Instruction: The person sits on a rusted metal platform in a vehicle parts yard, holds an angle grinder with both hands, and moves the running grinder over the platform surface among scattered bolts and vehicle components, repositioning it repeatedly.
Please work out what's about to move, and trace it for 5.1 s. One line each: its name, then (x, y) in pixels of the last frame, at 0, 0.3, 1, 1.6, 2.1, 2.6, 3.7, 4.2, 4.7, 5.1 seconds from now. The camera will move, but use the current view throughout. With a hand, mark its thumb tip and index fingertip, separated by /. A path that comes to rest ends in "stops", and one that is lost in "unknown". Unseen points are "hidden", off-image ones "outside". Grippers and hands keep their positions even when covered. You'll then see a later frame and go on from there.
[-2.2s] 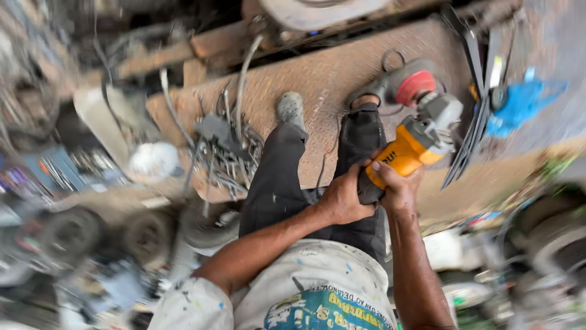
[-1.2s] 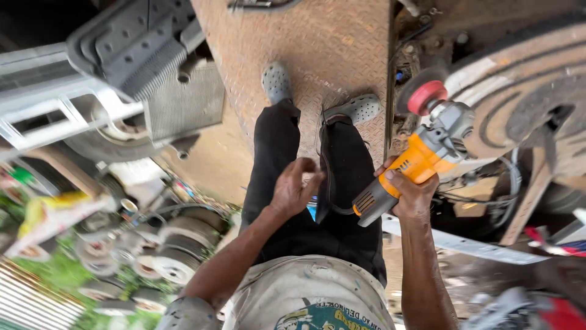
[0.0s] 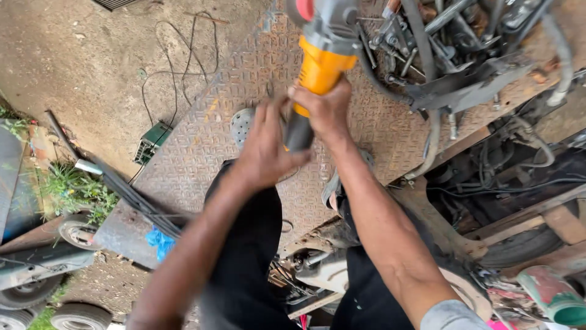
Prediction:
orange angle grinder with cord: (322, 66) (316, 63) (302, 56) (314, 56) (332, 30) (291, 31) (448, 37) (447, 64) (411, 31) (432, 49)
round rusty brush disc: hidden hidden hidden hidden outside outside outside (294, 39) (213, 174) hidden
left hand: (309, 159)/(287, 97) (254, 89)/(263, 60) (250, 71)/(249, 68) (248, 89)/(244, 83) (232, 103)/(222, 103) (211, 189)/(199, 168) outside (301, 25)/(290, 15) (207, 167)/(198, 175) (287, 58)/(299, 44)

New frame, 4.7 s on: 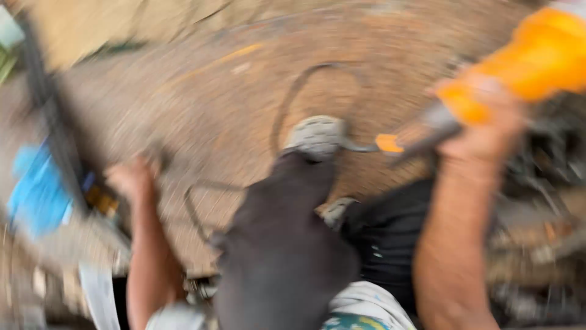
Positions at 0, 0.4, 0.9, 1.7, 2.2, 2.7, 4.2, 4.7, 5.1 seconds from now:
orange angle grinder with cord: (513, 73) (569, 93) outside (535, 103) (399, 42) (579, 95) (364, 47) (412, 55) (416, 51)
round rusty brush disc: (154, 158) hidden hidden hidden (157, 199) stops
dark rubber hose with eye fitting: (405, 117) (405, 117) (403, 139) (359, 177) stops
long silver bolt: (417, 86) (417, 86) (401, 105) (398, 130) (396, 155) stops
thin metal pin: hidden (448, 52) (448, 52) (448, 52) (448, 52) (435, 61) hidden hidden (468, 130)
left hand: (151, 146)/(131, 151) (324, 56)/(344, 47) (380, 92)/(398, 83) (370, 135)/(373, 132) (333, 42)/(339, 38) (401, 53)/(408, 53) (329, 117)/(324, 82) (364, 107)/(362, 71) (262, 119)/(246, 110)
right hand: (503, 94)/(503, 67) (536, 99)/(541, 75) (570, 165)/(581, 146) (497, 101)/(507, 85) (372, 46)/(385, 33) (533, 93)/(545, 78) (339, 54)/(350, 45) (387, 58)/(386, 58) (401, 49)/(394, 46)

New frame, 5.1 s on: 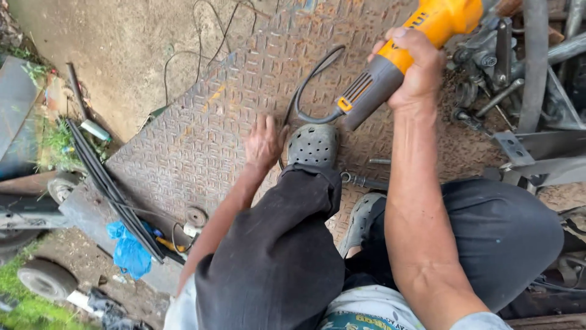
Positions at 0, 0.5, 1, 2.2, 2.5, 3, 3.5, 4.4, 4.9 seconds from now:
orange angle grinder with cord: (423, 32) (392, 30) (418, 14) (423, 6) outside outside (369, 9) outside (347, 35)
left hand: (285, 128)/(270, 122) (339, 115)/(320, 61) (377, 96)/(368, 54) (385, 92)/(379, 68) (373, 83)/(366, 50) (377, 78)/(372, 56) (346, 94)/(337, 61) (356, 84)/(350, 65) (334, 112)/(327, 88)
right hand: (402, 36)/(397, 31) (366, 38)/(376, 31) (382, 24)/(395, 15) (386, 20)/(402, 11) (355, 8)/outside (368, 7)/(382, 2) (330, 31)/(345, 19) (338, 10)/outside (321, 50)/(335, 37)

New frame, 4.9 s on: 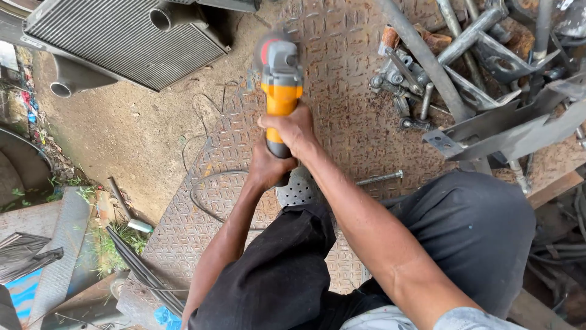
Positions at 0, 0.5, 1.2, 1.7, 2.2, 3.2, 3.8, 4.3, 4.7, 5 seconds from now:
orange angle grinder with cord: (281, 101) (300, 104) (298, 121) (298, 129) (298, 150) (314, 161) (312, 157) (295, 139) (286, 129) (287, 120)
left hand: (296, 160)/(286, 142) (300, 163)/(283, 132) (295, 177)/(281, 145) (298, 188)/(287, 159) (297, 205)/(285, 176) (297, 214)/(287, 180) (293, 212)/(286, 181) (288, 194)/(275, 164) (285, 187)/(270, 161) (286, 181)/(271, 155)
right hand: (263, 120)/(273, 106) (277, 120)/(286, 107) (277, 134)/(284, 125) (279, 145)/(288, 134) (277, 167)/(285, 156) (289, 176)/(294, 168) (285, 173)/(291, 166) (268, 155)/(275, 144) (260, 147)/(267, 135) (262, 141)/(272, 126)

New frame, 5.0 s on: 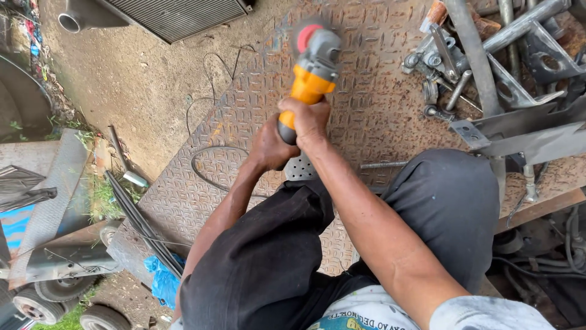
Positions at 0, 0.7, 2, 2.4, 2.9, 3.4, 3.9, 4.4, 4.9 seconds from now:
orange angle grinder with cord: (309, 88) (298, 64) (330, 24) (296, 82) (320, 62) (312, 96) (303, 107) (289, 103) (327, 94)
left hand: (296, 150)/(285, 122) (305, 130)/(290, 106) (323, 101)/(312, 70) (319, 143)/(311, 127) (360, 117)/(353, 107) (366, 133)/(356, 120) (358, 142)/(352, 132) (343, 133)/(334, 124) (358, 155)/(353, 141)
right hand: (280, 104)/(292, 91) (278, 82)/(287, 67) (306, 41)/(314, 33) (283, 102)/(292, 88) (311, 85)/(316, 75) (308, 115)/(308, 98) (297, 128)/(297, 107) (289, 125)/(288, 110) (312, 118)/(317, 106)

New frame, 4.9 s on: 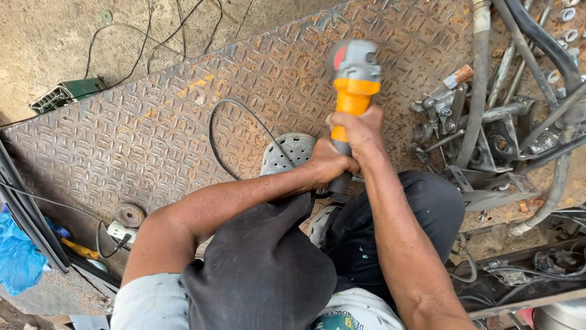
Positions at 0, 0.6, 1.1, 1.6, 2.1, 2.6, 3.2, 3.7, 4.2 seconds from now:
orange angle grinder with cord: (353, 99) (349, 89) (401, 73) (388, 50) (363, 100) (365, 103) (409, 229) (326, 301) (412, 329)
left hand: (357, 168)/(353, 153) (332, 154)/(328, 139) (349, 128)/(353, 96) (345, 115)/(346, 103) (313, 145)/(322, 117) (324, 148)/(324, 118) (384, 316)/(352, 255) outside/(263, 318) (144, 269)/(146, 255)
right hand: (332, 117)/(339, 106) (325, 99)/(327, 97) (376, 71)/(378, 71) (369, 48)/(377, 49) (347, 93)/(349, 94) (354, 95)/(356, 92) (387, 237)/(396, 220) (314, 309)/(322, 294) (393, 306)/(404, 297)

